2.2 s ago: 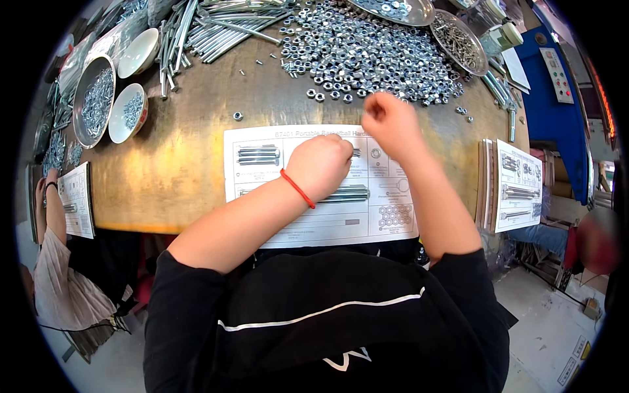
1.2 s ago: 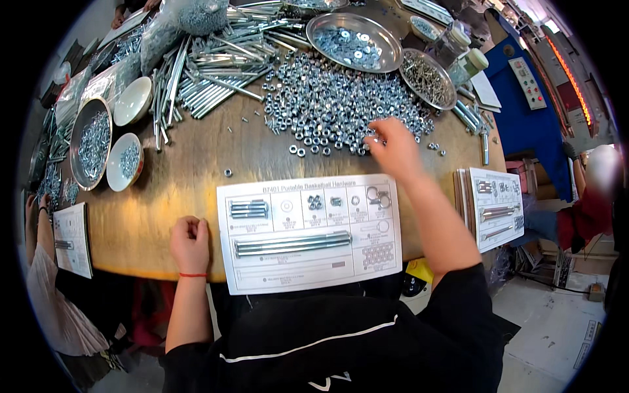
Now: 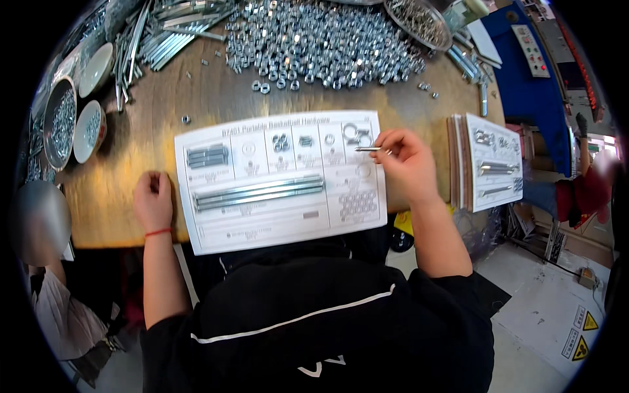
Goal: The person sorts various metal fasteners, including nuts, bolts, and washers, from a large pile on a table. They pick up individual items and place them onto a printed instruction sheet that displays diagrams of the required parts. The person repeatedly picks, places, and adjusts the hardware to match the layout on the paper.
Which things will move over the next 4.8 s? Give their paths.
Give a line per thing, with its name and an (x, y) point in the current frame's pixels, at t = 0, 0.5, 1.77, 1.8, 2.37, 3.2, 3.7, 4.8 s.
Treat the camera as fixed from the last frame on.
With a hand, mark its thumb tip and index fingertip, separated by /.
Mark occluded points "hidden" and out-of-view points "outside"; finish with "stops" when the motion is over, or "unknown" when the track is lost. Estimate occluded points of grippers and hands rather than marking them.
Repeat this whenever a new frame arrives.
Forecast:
metal ring pin: (374, 149) (353, 173) stops
long steel bolt: hidden hidden (176, 59) (170, 62) (264, 218) stops
bunch of hex nuts: hidden hidden hidden hidden hidden hidden (276, 83) (273, 100)
left hand: (163, 173)/(160, 178) (161, 172)/(158, 177) (151, 93)/(151, 92) (146, 96)/(147, 96) (212, 232)/(209, 224) (198, 207)/(181, 184) (269, 95)/(268, 85) (268, 103)/(265, 97)
right hand: (378, 152)/(383, 149) (357, 177)/(359, 170) (395, 148)/(396, 147) (394, 147)/(395, 146) (325, 219)/(324, 202) (377, 186)/(382, 173) (286, 97)/(284, 75) (281, 110)/(279, 103)

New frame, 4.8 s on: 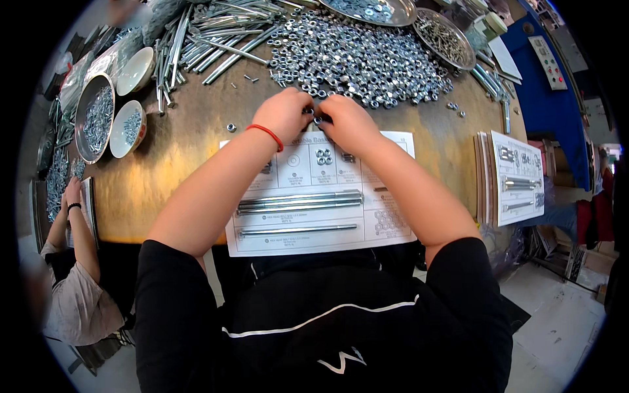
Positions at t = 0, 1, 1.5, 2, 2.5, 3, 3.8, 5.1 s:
bunch of hex nuts: (314, 114) (391, 212) stops
bunch of hex nuts: hidden hidden (383, 107) (391, 122) (393, 222) stops
left hand: (309, 117)/(307, 111) (370, 113)/(361, 97) (369, 114)/(359, 108) (378, 127)/(371, 117) (381, 228)/(381, 213) (364, 135)/(351, 112) (357, 99)/(349, 98) (359, 123)/(356, 115)
right hand: (322, 124)/(320, 117) (401, 125)/(404, 109) (390, 113)/(392, 103) (402, 128)/(406, 119) (397, 227)/(400, 212) (402, 153)/(404, 136) (382, 100)/(383, 97) (392, 118)/(392, 106)

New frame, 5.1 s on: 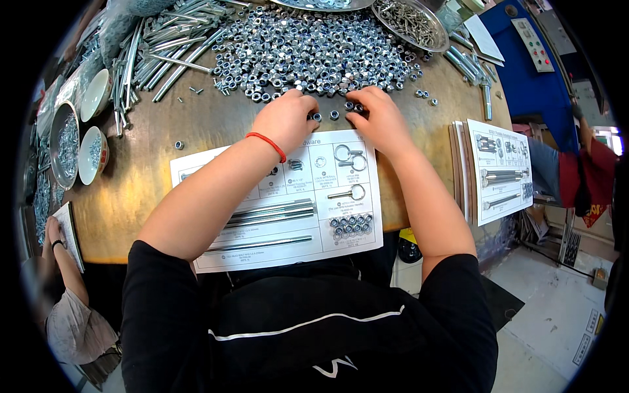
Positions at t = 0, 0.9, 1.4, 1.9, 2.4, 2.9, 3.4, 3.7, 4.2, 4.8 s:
bunch of hex nuts: (334, 113) (346, 241) (352, 229) (347, 237) (347, 237) (347, 237) (347, 237) (347, 237) hidden hidden
stack of flat washers: hidden hidden hidden hidden hidden (324, 2) (208, 50) (210, 187) (218, 216) (238, 235)
left hand: (314, 124)/(311, 114) (332, 250)/(334, 240) (342, 238)/(337, 211) (207, 216)/(189, 197) (181, 221)/(173, 214) (183, 222)/(176, 216) (142, 186)/(148, 161) (198, 158)/(219, 143) (181, 178)/(226, 152) (208, 186)/(252, 178)
right hand: (352, 114)/(351, 101) (361, 246)/(359, 238) (356, 237)/(371, 228) (366, 146)/(381, 134) (304, 17)/(329, 13) (316, 10)/(325, 5) (200, 69)/(200, 65) (214, 179)/(187, 160) (228, 232)/(209, 206) (243, 247)/(228, 234)

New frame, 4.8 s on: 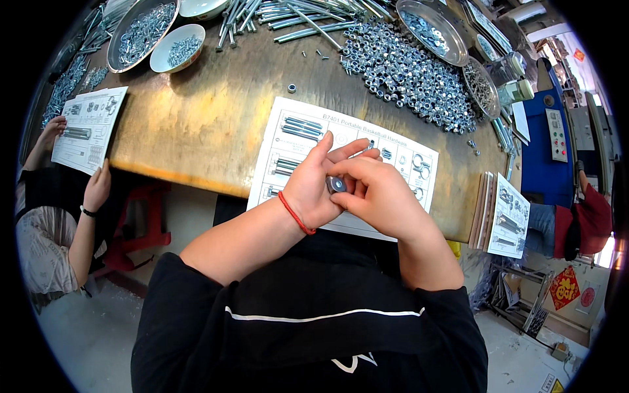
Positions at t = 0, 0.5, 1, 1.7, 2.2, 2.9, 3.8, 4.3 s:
stack of flat washers: (337, 185) (336, 193) (353, 188) (323, 200) (318, 190) (319, 208) (301, 216) (217, 198)
flat washers: hidden hidden hidden (351, 152) (341, 133) stops
flat washers: hidden hidden hidden hidden hidden (349, 156) (339, 146) (339, 146)
left hand: (327, 132)/(365, 144) (323, 131)/(366, 145) (353, 188)/(364, 197) (327, 212)/(331, 202) (320, 202)/(327, 190) (323, 220)/(329, 208) (303, 232)/(312, 214) (222, 208)/(232, 191)
right hand: (341, 196)/(333, 179) (340, 202)/(335, 182) (361, 205)/(365, 191) (351, 161)/(353, 150) (342, 196)/(332, 171) (347, 165)/(353, 155) (308, 224)/(298, 204) (213, 147)/(203, 134)

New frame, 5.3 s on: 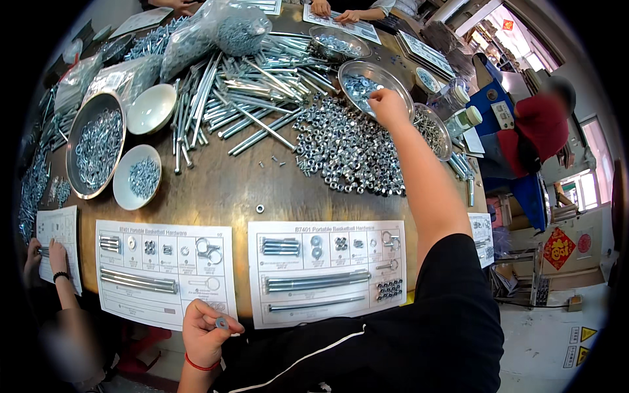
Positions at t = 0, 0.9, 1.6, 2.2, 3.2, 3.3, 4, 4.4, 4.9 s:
printed hardware sheet: (328, 272) (328, 272) (328, 272) (328, 272) (328, 272) (328, 272) (328, 272) (332, 270) (342, 269)
stack of flat washers: (222, 322) (259, 307) (288, 284) (284, 326) (135, 249) stops
left hand: (227, 328)/(211, 315) (268, 314)/(247, 302) (293, 291)/(287, 275) (293, 334)/(288, 316) (204, 348)/(199, 329) (204, 348)/(199, 329) (213, 328)/(205, 304) (267, 295)/(244, 268) (221, 266)/(236, 256)
right hand: (368, 101)/(370, 99) (368, 102)/(364, 98) (329, 244)/(321, 240) (293, 324)/(276, 319) (142, 249)/(133, 247) (142, 249)/(133, 248) (216, 244)/(200, 223) (403, 273)/(411, 260) (402, 274)/(408, 257)

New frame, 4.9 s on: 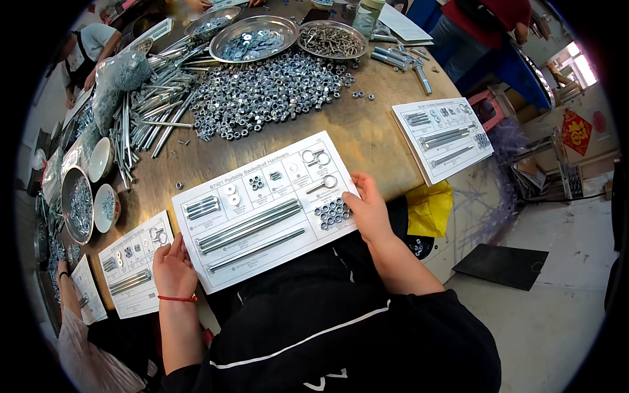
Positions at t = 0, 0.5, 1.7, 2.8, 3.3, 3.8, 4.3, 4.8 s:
printed hardware sheet: (267, 210) (364, 164) (434, 153) (438, 130) stops
printed hardware sheet: (136, 267) (136, 267) (136, 267) (152, 270) (202, 237) (247, 204) (266, 201) (257, 202)
left hand: (168, 245)/(184, 233) (238, 185)/(268, 170) (396, 141)/(396, 138) (108, 286)/(116, 290) (149, 273)/(158, 268) (197, 254)/(193, 241) (213, 283)/(209, 285) (219, 280)/(213, 285)
right hand: (344, 194)/(350, 174) (451, 149)/(454, 140) (489, 126)/(488, 127) (193, 263)/(185, 236) (278, 204)/(276, 178) (342, 158)/(343, 145) (334, 150)/(330, 141) (310, 170)/(306, 163)

